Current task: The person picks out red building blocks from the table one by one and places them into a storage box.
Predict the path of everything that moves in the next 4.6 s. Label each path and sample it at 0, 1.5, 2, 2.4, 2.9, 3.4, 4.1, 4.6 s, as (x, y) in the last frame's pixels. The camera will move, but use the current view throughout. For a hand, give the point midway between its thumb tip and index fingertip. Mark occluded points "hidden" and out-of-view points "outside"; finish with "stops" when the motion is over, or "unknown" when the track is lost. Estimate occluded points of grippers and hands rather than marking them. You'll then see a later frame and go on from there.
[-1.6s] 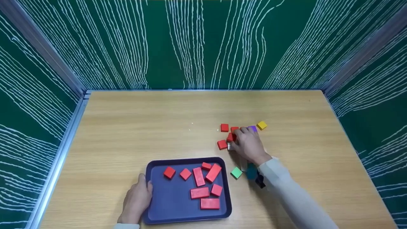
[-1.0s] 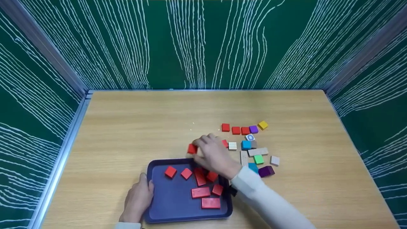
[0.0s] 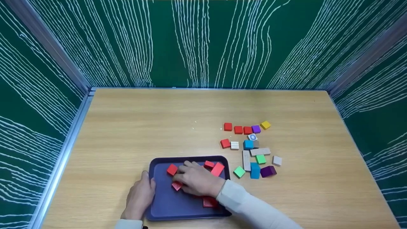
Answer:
red cube block: (225, 143) (225, 143) (225, 143) (224, 143) (204, 158) (183, 190) (183, 198) (185, 198)
right hand: (183, 183) (230, 139) (234, 142) (233, 142) (212, 157) (190, 188) (190, 195) (191, 193)

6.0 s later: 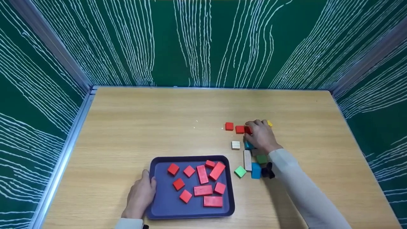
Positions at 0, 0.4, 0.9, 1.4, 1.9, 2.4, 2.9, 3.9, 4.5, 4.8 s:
red cube block: (248, 130) (248, 129) (223, 137) (192, 171) (189, 182) stops
red cube block: (240, 129) (240, 129) (240, 129) (240, 129) (240, 129) (240, 129) (240, 129) (240, 129) (230, 129) (205, 141)
right hand: (253, 128) (254, 128) (228, 137) (199, 168) (195, 181) (194, 183) (210, 153) (246, 128) (237, 128) (213, 140)

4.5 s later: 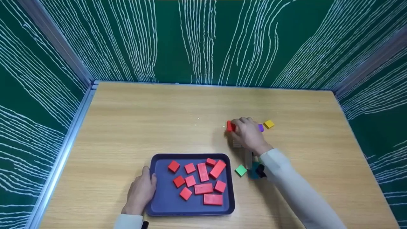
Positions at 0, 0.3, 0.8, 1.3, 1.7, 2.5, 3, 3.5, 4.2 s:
red cube block: (231, 128) (206, 139) (170, 171) (169, 176) stops
red cube block: (230, 123) (230, 123) (230, 123) (230, 123) (230, 123) (230, 124) (231, 124) (225, 127) (178, 165)
right hand: (239, 127) (214, 138) (178, 169) (176, 174) (179, 166) (228, 126) (238, 122) (234, 126) (187, 163)

